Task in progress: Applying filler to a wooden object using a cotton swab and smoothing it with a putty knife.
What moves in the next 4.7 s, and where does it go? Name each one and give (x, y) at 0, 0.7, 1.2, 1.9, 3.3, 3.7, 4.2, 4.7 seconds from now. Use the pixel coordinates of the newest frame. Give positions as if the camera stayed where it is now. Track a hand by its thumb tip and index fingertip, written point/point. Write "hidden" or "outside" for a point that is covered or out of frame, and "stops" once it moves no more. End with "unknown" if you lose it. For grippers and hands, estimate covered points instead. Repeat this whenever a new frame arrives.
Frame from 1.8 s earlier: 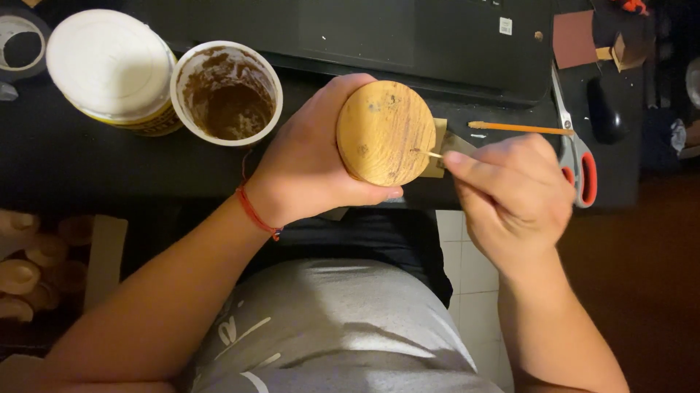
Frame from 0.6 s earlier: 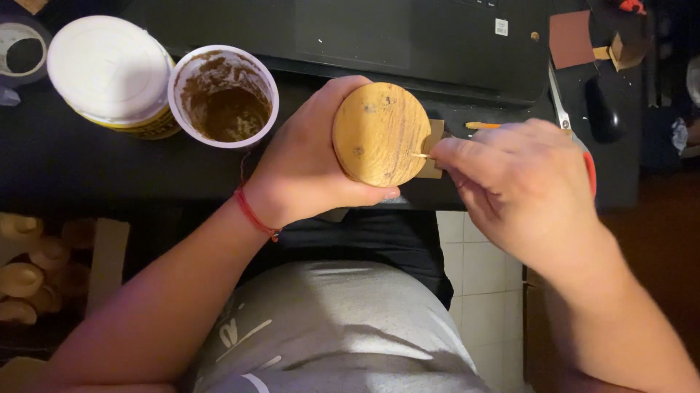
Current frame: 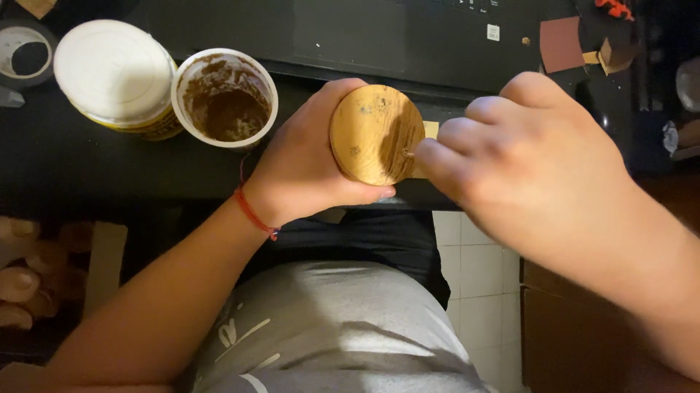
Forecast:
cotton swab with wooden stick: (412, 154) (455, 133) (454, 160) (458, 149) (440, 143) (444, 147) (451, 137) (452, 143)
right hand: (461, 139)/(461, 164) (445, 132)/(442, 138) (451, 157)/(447, 156) (451, 139)/(454, 148) (429, 146)/(427, 138) (429, 127)/(472, 164) (445, 125)/(469, 143) (451, 135)/(456, 146)

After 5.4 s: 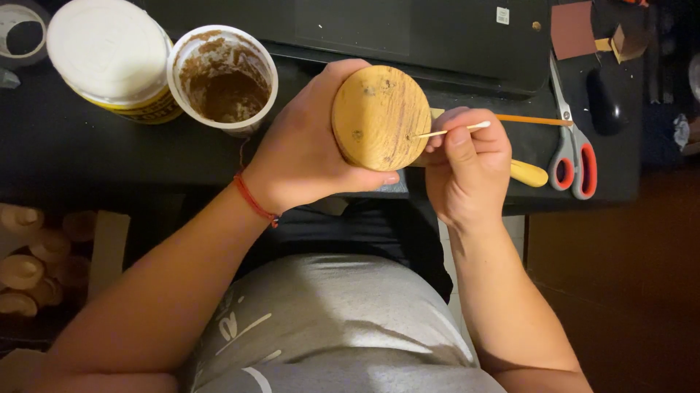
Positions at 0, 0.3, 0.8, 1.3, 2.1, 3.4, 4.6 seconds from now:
cotton swab with wooden stick: (451, 131) (451, 131) (456, 133) (457, 123) (442, 141) (429, 148) (423, 141)
right hand: (455, 130)/(446, 134) (452, 126)/(450, 130) (464, 133)/(457, 133) (464, 119)/(457, 127) (450, 140)/(445, 139) (446, 153)/(431, 146) (440, 159)/(427, 151)

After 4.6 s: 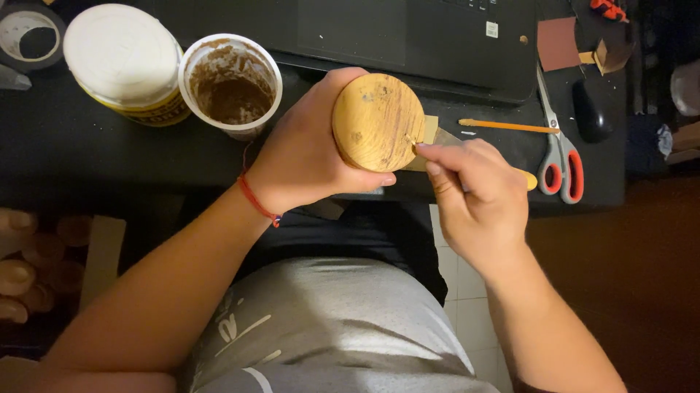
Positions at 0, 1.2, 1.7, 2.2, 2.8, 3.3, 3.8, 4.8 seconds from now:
round wooden piece: (378, 123) (382, 136) (385, 138) (383, 135) (383, 129) (382, 138) (382, 129) (379, 130)
cotton swab with wooden stick: (417, 144) (456, 134) (441, 120) (476, 126) (440, 138) (424, 109) (444, 105) (436, 102)
left hand: (391, 184)/(372, 85) (383, 193)/(388, 100) (384, 202)/(389, 96) (384, 201)/(385, 76) (393, 182)/(371, 66) (387, 181)/(377, 72) (392, 174)/(378, 60) (389, 174)/(380, 63)
right hand: (432, 161)/(420, 153) (459, 139)/(459, 126) (447, 122)/(447, 115) (480, 134)/(476, 120) (450, 136)/(444, 132) (439, 100)/(434, 101) (471, 96)/(458, 103) (468, 88)/(445, 99)

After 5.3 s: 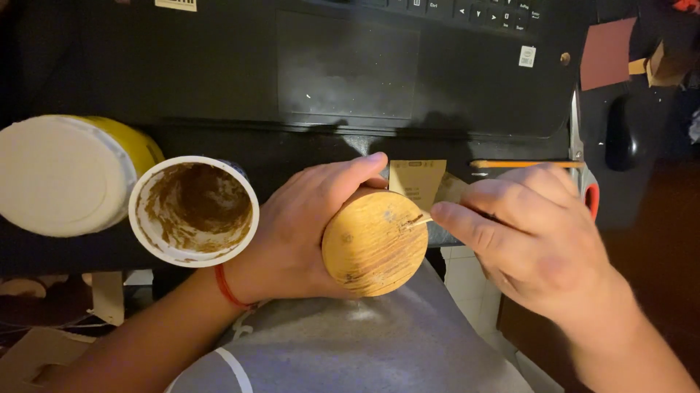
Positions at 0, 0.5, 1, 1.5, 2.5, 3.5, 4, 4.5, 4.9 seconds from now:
cotton swab with wooden stick: (424, 221) (424, 216) (435, 226) (437, 228) (444, 242) (445, 248) (445, 240) (446, 242) (447, 246)
left hand: (383, 290)/(379, 159) (379, 289)/(379, 158) (377, 290)/(382, 156) (368, 288)/(382, 159) (368, 288)/(383, 158) (379, 282)/(385, 161) stops
right hand: (470, 221)/(441, 209) (470, 208)/(440, 204) (473, 225)/(449, 219) (477, 222)/(457, 230) (467, 253)/(456, 244) (458, 263)/(458, 247) (457, 249)/(449, 238) (446, 248)/(441, 237) (461, 253)/(451, 243)

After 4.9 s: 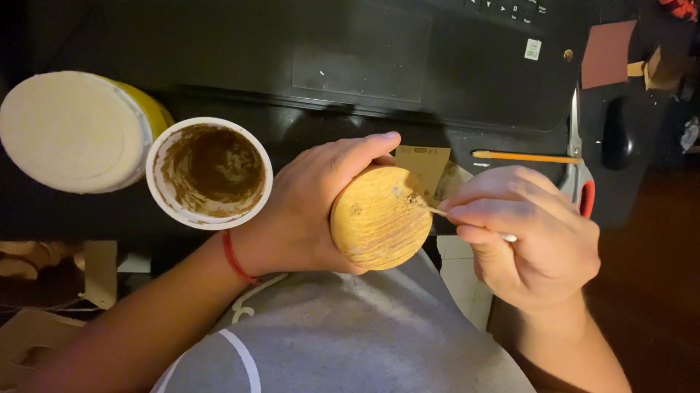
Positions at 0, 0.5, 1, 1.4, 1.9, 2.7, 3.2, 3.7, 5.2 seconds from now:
cotton swab with wooden stick: (455, 217) (454, 212) (454, 211) (464, 210) (450, 217) (442, 170) (454, 180) (459, 183) (429, 205)
right hand: (469, 222)/(458, 217) (463, 217)/(454, 208) (463, 213)/(454, 207) (484, 214)/(470, 209) (460, 219)/(448, 216) (449, 153)/(435, 172) (457, 164)/(456, 189) (466, 159)/(478, 193) (467, 204)/(443, 201)

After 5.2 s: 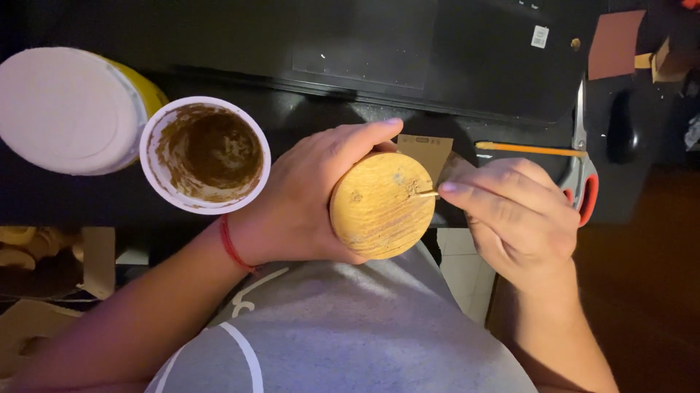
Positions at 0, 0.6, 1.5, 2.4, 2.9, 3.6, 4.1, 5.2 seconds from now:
cotton swab with wooden stick: (432, 193) (445, 188) (447, 187) (429, 194) (436, 207) (434, 187) (443, 197) (436, 194)
right hand: (471, 192)/(447, 189) (474, 189)/(457, 184) (488, 186)/(462, 189) (465, 206)/(444, 195) (456, 210)/(441, 204) (474, 185)/(447, 186) (456, 209)/(446, 195) (448, 196)/(441, 198)

